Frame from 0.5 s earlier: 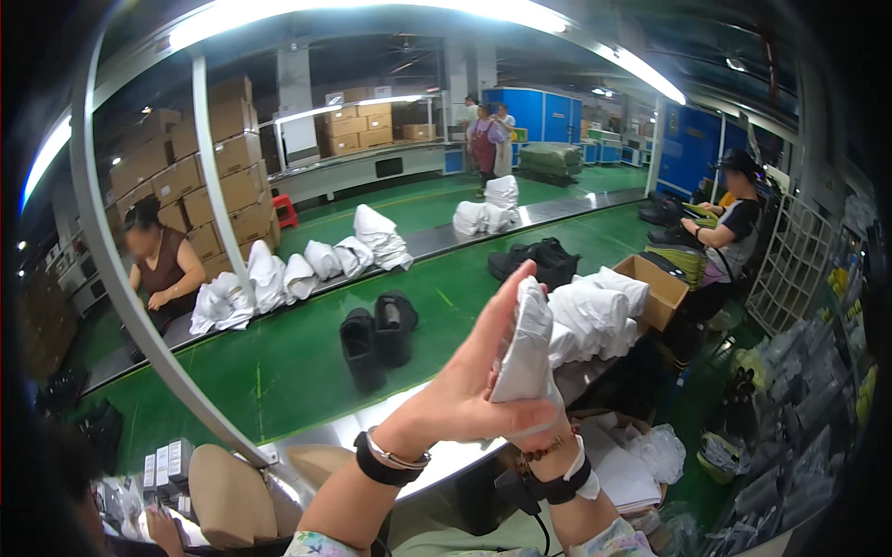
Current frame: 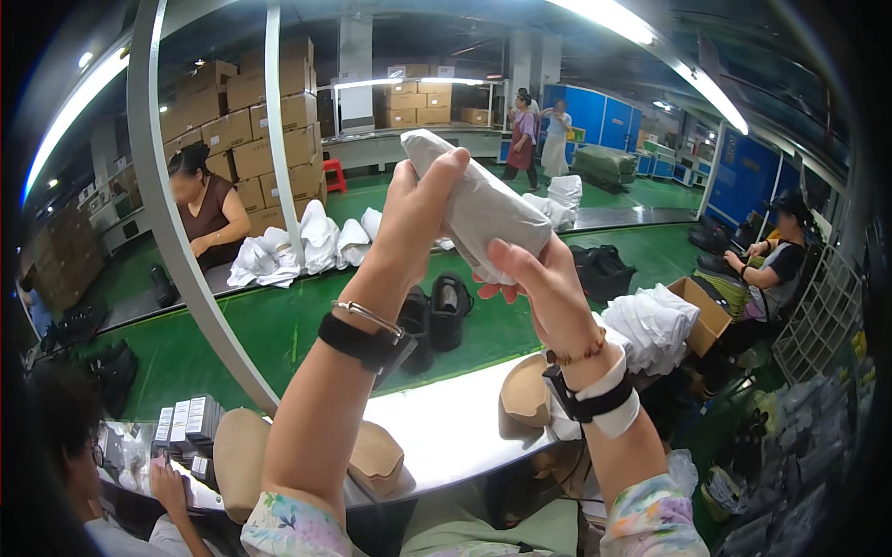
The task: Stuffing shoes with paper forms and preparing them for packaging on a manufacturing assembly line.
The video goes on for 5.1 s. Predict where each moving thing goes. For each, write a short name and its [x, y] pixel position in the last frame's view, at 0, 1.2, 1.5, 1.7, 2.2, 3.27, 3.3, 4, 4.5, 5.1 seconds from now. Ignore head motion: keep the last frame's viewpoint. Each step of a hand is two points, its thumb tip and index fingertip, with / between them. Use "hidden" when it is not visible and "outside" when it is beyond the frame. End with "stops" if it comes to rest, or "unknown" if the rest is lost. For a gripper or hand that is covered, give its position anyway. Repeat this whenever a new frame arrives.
white paper shoe form: [477, 206] [728, 505] [652, 552] [659, 556] outside [646, 510] [645, 511] [636, 516] [643, 514] [643, 514]
stack of white and brown paper sheets: [629, 490] [629, 490] [629, 490] [629, 490] [629, 490] [637, 470] [635, 473] [632, 469] [634, 469] [663, 459]
white paper shoe form: hidden hidden hidden hidden hidden hidden hidden hidden [592, 530] [654, 515]
left hand: [457, 157]/[453, 167] [561, 210]/[574, 201] [693, 462]/[702, 445] [626, 511]/[634, 495] [598, 519]/[611, 512] [622, 491]/[635, 482] [622, 499]/[633, 491] [610, 489]/[622, 485] [608, 486]/[621, 484] [655, 483]/[646, 466]
right hand: [501, 243]/[488, 224] [712, 520]/[730, 527] outside outside outside [631, 525]/[652, 521] [630, 525]/[653, 521] [630, 530]/[651, 526] [579, 510]/[578, 519] [663, 525]/[664, 528]

